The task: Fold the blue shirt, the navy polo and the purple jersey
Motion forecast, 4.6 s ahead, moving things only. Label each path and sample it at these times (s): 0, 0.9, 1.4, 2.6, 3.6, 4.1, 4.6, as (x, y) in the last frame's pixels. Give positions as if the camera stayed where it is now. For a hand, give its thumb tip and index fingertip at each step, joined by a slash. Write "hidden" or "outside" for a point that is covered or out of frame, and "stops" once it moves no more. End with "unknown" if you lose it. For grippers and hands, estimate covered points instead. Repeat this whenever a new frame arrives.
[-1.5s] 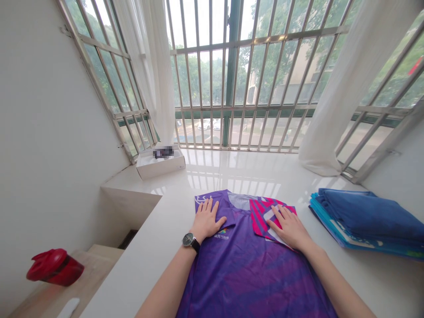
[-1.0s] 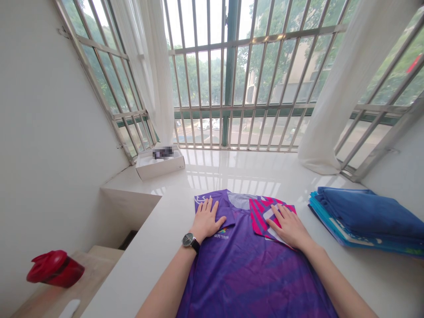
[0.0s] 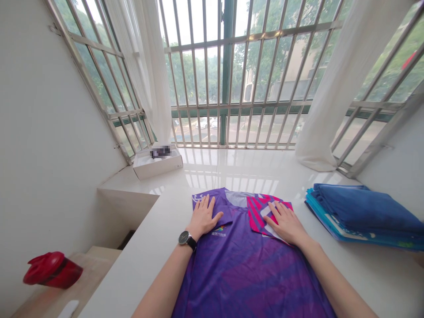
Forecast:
purple jersey with pink sleeve: (248, 268) (248, 268) (248, 268) (248, 268) (254, 303) (252, 265) (257, 274)

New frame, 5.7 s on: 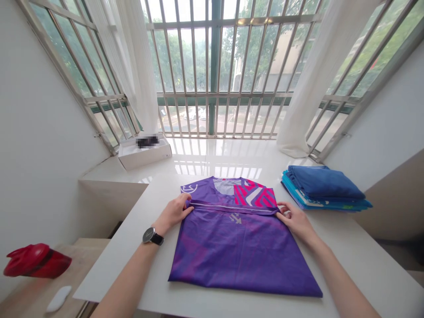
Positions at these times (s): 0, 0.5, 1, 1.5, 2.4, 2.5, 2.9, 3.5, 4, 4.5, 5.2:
left hand: (191, 206)/(192, 201) (192, 205)/(194, 206) (194, 202)/(197, 203) (191, 194)/(193, 195) (191, 197)/(193, 195) (191, 196)/(192, 195) (191, 196)/(191, 192) (195, 204)/(186, 207) (194, 200)/(189, 204) (192, 207)/(195, 198) (192, 201)/(190, 196)
right hand: (275, 212)/(275, 206) (277, 211)/(274, 208) (276, 212)/(273, 211) (275, 212)/(273, 211) (273, 200)/(273, 208) (272, 199)/(275, 208) (272, 200)/(275, 203) (273, 207)/(276, 212) (272, 208)/(277, 215) (274, 207)/(271, 211) (271, 205)/(273, 209)

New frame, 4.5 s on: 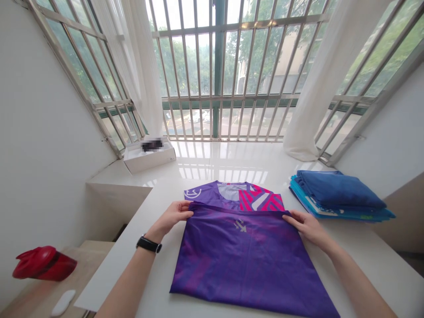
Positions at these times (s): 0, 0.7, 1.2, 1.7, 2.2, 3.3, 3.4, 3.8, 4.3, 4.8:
purple jersey with pink sleeve: (243, 247) (241, 245) (241, 244) (242, 244) (242, 244) (242, 242) (241, 242) (241, 242) (240, 246) (245, 257)
left hand: (196, 214)/(199, 204) (195, 207)/(194, 201) (195, 204)/(196, 203) (194, 201)/(193, 206) (191, 202)/(192, 202) (188, 191)/(183, 195) (188, 191)/(183, 193) (188, 191)/(183, 194) (195, 222)/(193, 226) outside/(190, 300)
right hand: (283, 216)/(280, 220) (279, 213)/(281, 218) (280, 212)/(280, 216) (281, 211)/(282, 216) (281, 212)/(282, 213) (283, 214)/(283, 213) (282, 214)/(283, 212) (282, 214)/(283, 212) (292, 242)/(292, 244) outside

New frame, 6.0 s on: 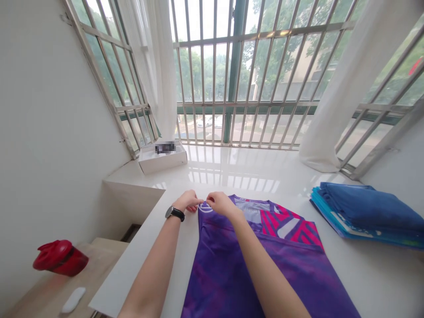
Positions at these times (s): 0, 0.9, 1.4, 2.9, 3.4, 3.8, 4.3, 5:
left hand: (204, 203)/(198, 208) (201, 202)/(199, 203) (208, 216)/(204, 212) (218, 219)/(220, 214) (202, 202)/(198, 205) (201, 206)/(200, 205) (201, 207)/(203, 201) (214, 206)/(216, 204)
right hand: (209, 201)/(207, 204) (208, 204)/(207, 206) (217, 200)/(215, 202) (217, 223)/(215, 217) (219, 221)/(219, 219) (219, 221)/(219, 219) (218, 224)/(217, 221) (220, 226)/(218, 223)

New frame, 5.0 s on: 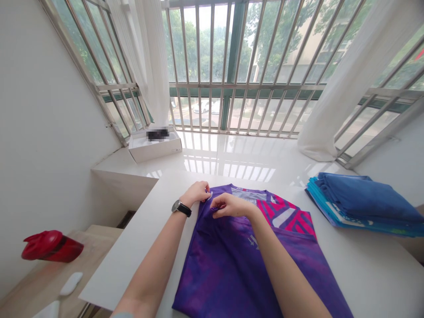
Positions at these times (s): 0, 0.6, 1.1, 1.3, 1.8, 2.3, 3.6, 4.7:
purple jersey with pink sleeve: (254, 252) (255, 254) (255, 254) (255, 254) (254, 247) (254, 248) (254, 242) (254, 243)
right hand: (214, 217)/(212, 214) (214, 214)/(214, 212) (213, 212)/(212, 212) (211, 208)/(212, 209) (210, 195)/(213, 198) (211, 196)/(211, 197) (212, 194)/(211, 194) (209, 193)/(208, 193)

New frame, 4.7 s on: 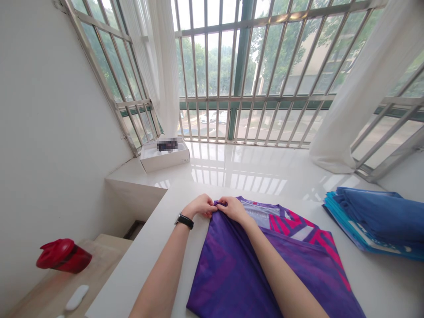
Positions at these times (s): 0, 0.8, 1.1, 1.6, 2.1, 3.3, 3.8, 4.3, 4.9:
purple jersey with pink sleeve: (268, 265) (264, 271) (264, 271) (273, 280) (263, 277) (263, 273) stops
left hand: (219, 212)/(213, 212) (214, 210)/(209, 215) (213, 209)/(213, 208) (250, 202)/(248, 194) (328, 243)/(324, 243) (325, 240)/(318, 239) (323, 238)/(318, 237) (323, 233)/(314, 234) (317, 228)/(310, 232)
right hand: (217, 206)/(217, 206) (238, 215)/(236, 201) (316, 226)/(310, 225) (345, 238)/(338, 241) (328, 237)/(333, 247) (328, 233)/(332, 239) (329, 231)/(332, 240) (327, 237)/(326, 237) (320, 238)/(317, 234)

